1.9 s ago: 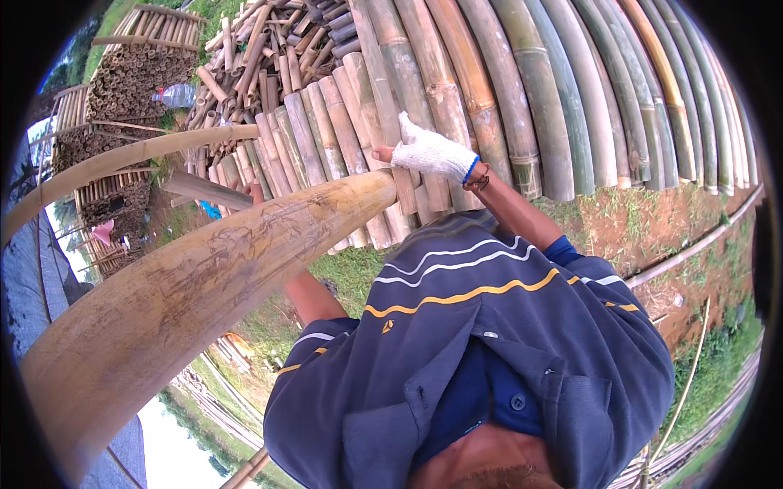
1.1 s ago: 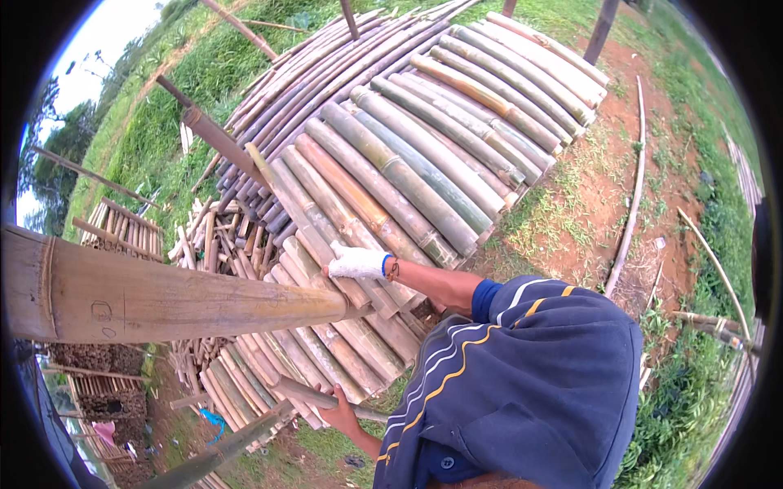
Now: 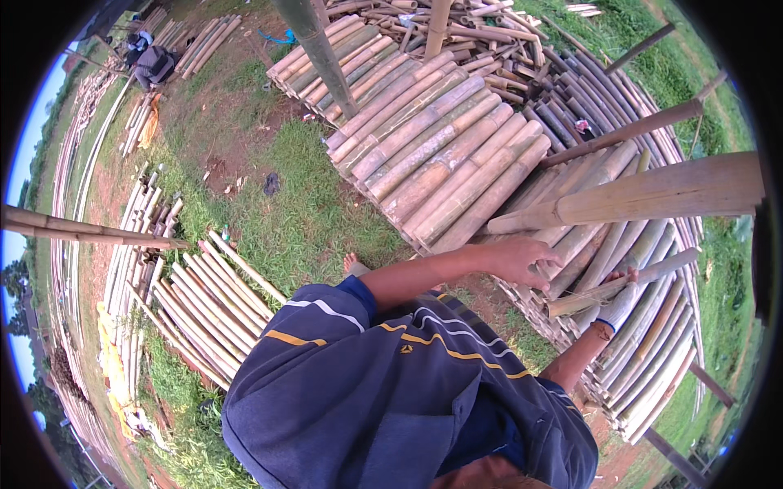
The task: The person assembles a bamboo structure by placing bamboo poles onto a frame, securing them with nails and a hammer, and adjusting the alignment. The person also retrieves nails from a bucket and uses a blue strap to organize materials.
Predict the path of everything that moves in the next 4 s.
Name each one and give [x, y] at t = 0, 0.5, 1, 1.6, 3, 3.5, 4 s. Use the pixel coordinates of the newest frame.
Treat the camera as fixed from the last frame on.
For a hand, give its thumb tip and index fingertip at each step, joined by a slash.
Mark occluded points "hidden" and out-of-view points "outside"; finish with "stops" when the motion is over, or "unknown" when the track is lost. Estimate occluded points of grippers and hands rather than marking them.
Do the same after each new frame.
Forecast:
pale brown split bamboo slat: [620, 284] [622, 267] hidden hidden hidden hidden hidden
left hand: [544, 289]/[560, 256] [243, 250]/[234, 246] [211, 197]/[210, 198] [199, 143]/[201, 145] unknown
right hand: [635, 280]/[630, 272] [389, 220]/[392, 222] [331, 139]/[335, 144] [250, 74]/[257, 76] outside outside outside

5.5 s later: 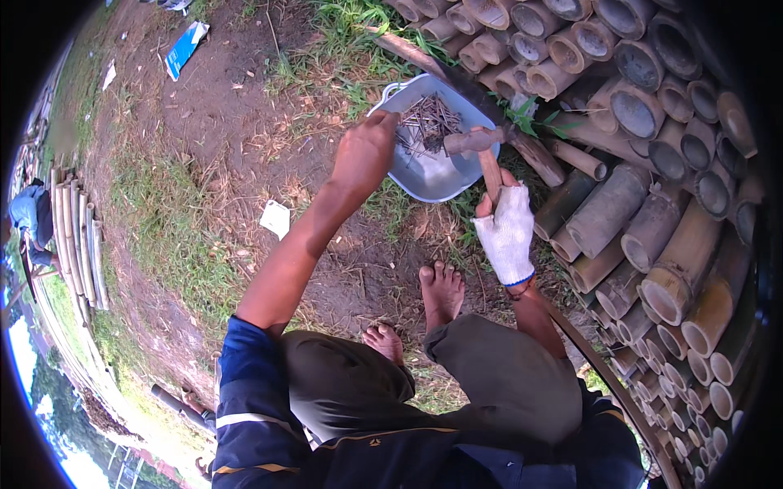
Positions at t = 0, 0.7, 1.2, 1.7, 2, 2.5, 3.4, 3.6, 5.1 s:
hammer with wooden handle: [488, 169] [504, 232] [503, 231] stops
left hand: [389, 137]/[399, 119] [408, 156]/[415, 148] [403, 133]/[402, 131] [418, 109]/[419, 105] [418, 110]/[417, 105] [416, 101]/[429, 93] [389, 126]/[387, 129] [393, 122]/[390, 126] [397, 133]/[396, 135]
right hand: [486, 199]/[497, 177] [494, 253]/[507, 234] [493, 248]/[507, 232] [492, 247]/[505, 231] [490, 248]/[504, 231] [489, 250]/[502, 234] [488, 246]/[504, 233] [490, 247]/[505, 232] [486, 250]/[500, 236]

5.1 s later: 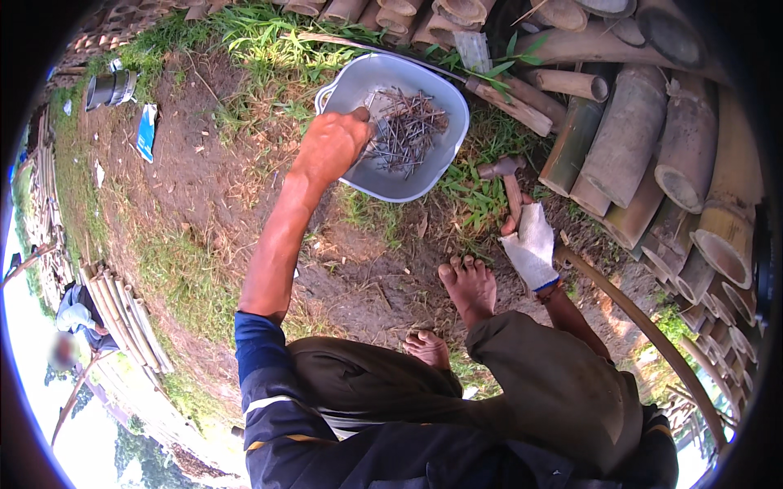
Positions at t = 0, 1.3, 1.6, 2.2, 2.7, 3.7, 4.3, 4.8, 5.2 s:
hammer with wooden handle: [514, 197] [615, 361] hidden hidden outside outside outside outside outside
small bunch of nails: [369, 125] hidden hidden outside outside outside outside outside outside
right hand: [506, 226]/[518, 204] [584, 309]/[595, 255] outside/[531, 484] outside outside outside outside outside outside

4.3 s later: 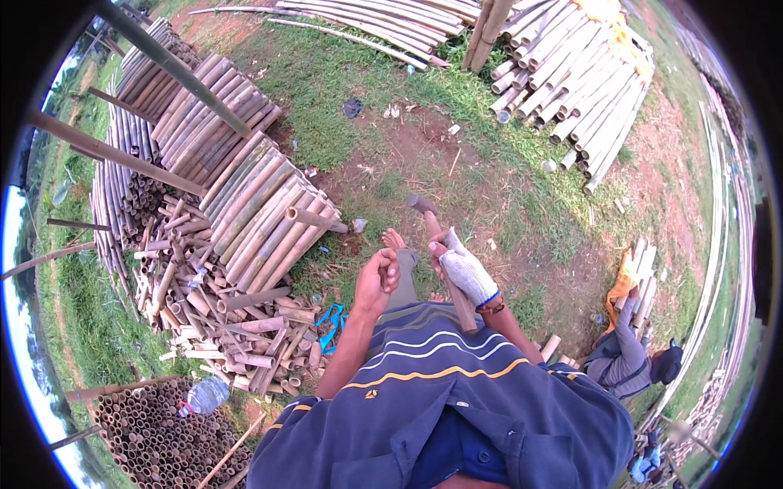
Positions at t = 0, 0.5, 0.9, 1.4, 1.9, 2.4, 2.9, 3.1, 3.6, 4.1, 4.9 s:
hammer with wooden handle: [444, 254] [393, 94] [333, 40] [288, 13] [245, 8] [202, 10] [157, 34] [152, 43] stops
small bunch of nails: [394, 251] [382, 95] [320, 40] hidden hidden hidden hidden hidden hidden hidden hidden
thin piece of tie wire: hidden hidden hidden hidden hidden hidden [139, 57] [139, 57] [136, 58] [131, 56] [113, 60]
left hand: [387, 257]/[393, 256] [377, 96]/[380, 99] [317, 38]/[323, 42] [243, 45]/[249, 45] [187, 48]/[193, 46] [162, 55]/[165, 54] [144, 65]/[146, 67] [135, 64]/[137, 66] [141, 66]/[145, 66] [140, 66]/[144, 66] [131, 59]/[135, 58]
right hand: [431, 243]/[432, 246] [391, 91]/[393, 97] [330, 44]/[331, 48] [286, 16]/[285, 20] [245, 11]/[244, 15] [205, 13]/[199, 17] [159, 39]/[154, 42] [154, 48]/[149, 51] [140, 57]/[139, 58] [132, 58]/[134, 58] [119, 60]/[122, 62]

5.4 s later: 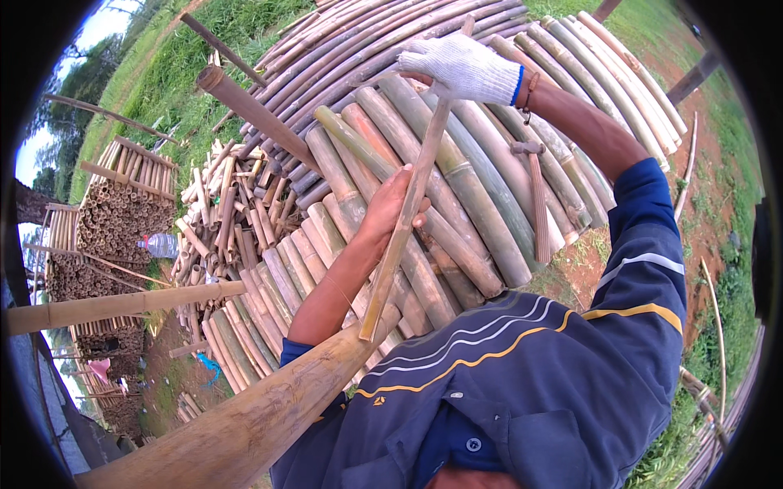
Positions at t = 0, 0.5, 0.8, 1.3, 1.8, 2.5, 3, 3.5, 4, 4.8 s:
greenish split bamboo slat: [414, 199] [414, 199] [414, 199] [414, 199] [384, 181] [363, 223] [345, 232] [339, 227] [330, 225] [357, 251]
pale brown split bamboo slat: [417, 183] [413, 196] [433, 180] [498, 147] [523, 217] stops
thin piece of tie wire: [398, 61] [529, 90] [579, 112] [579, 112] [579, 112] hidden hidden hidden hidden hidden
left hand: [407, 163]/[420, 177] [407, 176]/[419, 184] [422, 168]/[430, 178] [346, 183]/[363, 185] [282, 157]/[281, 156] [355, 136]/[354, 128] [388, 227]/[388, 218] [403, 312]/[397, 307] [393, 310]/[388, 303] [412, 310]/[403, 308]
right hand: [421, 76]/[412, 66] outside [472, 102]/[478, 90] [458, 158]/[462, 127] [412, 227]/[412, 192] [360, 235]/[357, 200] [335, 243]/[337, 227] [331, 235]/[325, 208] [326, 240]/[317, 215] [409, 287]/[402, 277]

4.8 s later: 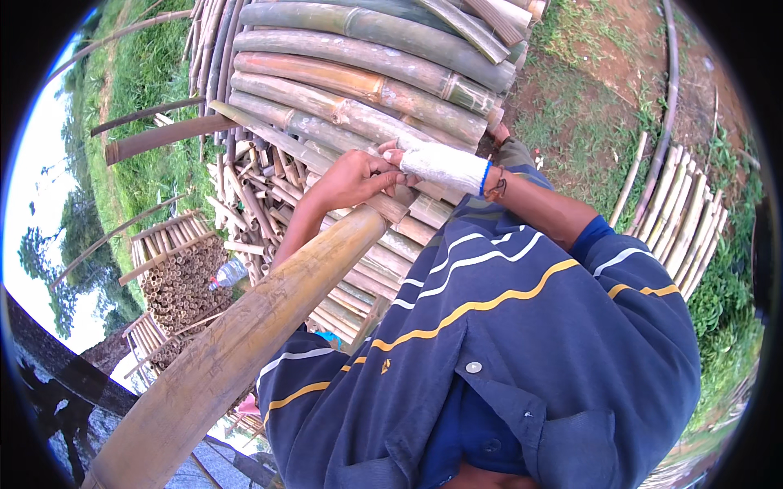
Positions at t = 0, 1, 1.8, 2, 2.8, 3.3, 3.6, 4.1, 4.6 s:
greenish split bamboo slat: [312, 159] [296, 142] [313, 165] [312, 168] [306, 161] [299, 151] [303, 154] [301, 153] [298, 149]
hammer with wooden handle: [499, 18] outside [480, 172] [469, 186] [485, 157] [477, 170] [474, 174] [497, 144] [447, 198]
left hand: [402, 178]/[398, 181] [398, 178]/[389, 173] [394, 180]/[383, 181] [393, 183]/[382, 179] [392, 189]/[384, 181] stops
right hand: [385, 157]/[381, 152] outside [459, 169]/[462, 151] [455, 174]/[455, 158] [465, 144]/[466, 129] [467, 162]/[470, 157] [462, 165]/[471, 154] [484, 142]/[497, 128] [437, 200]/[447, 186]

